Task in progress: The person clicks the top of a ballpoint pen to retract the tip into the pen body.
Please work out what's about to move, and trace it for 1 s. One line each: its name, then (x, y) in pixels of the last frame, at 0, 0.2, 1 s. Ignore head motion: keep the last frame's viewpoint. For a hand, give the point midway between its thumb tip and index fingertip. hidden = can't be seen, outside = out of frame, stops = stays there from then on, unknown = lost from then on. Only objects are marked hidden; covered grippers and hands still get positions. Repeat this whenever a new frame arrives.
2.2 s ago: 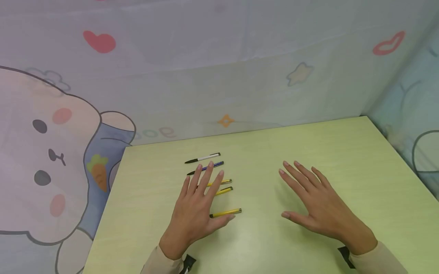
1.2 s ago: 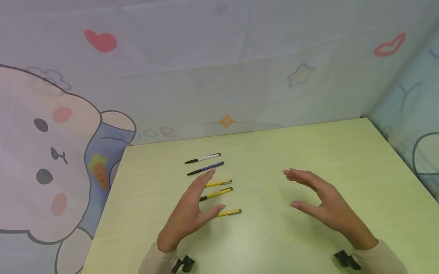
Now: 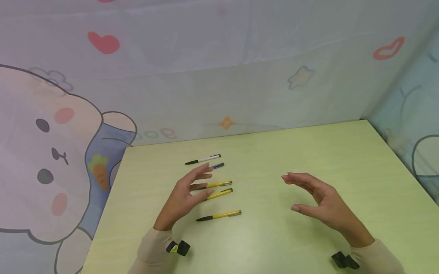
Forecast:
left hand: (211, 175) (211, 174) (207, 165)

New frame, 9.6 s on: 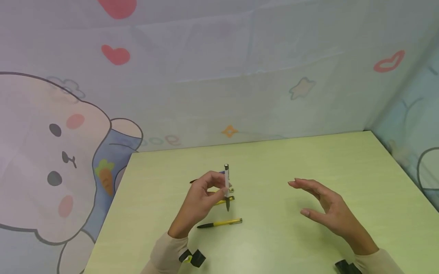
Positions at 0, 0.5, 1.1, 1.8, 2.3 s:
white pen with black grip: (227, 187) (232, 194) (236, 200) (240, 201) (242, 202)
left hand: (227, 183) (230, 189) (235, 195) (238, 196) (240, 195)
right hand: (293, 193) (292, 193) (293, 193) (285, 191) (279, 189)

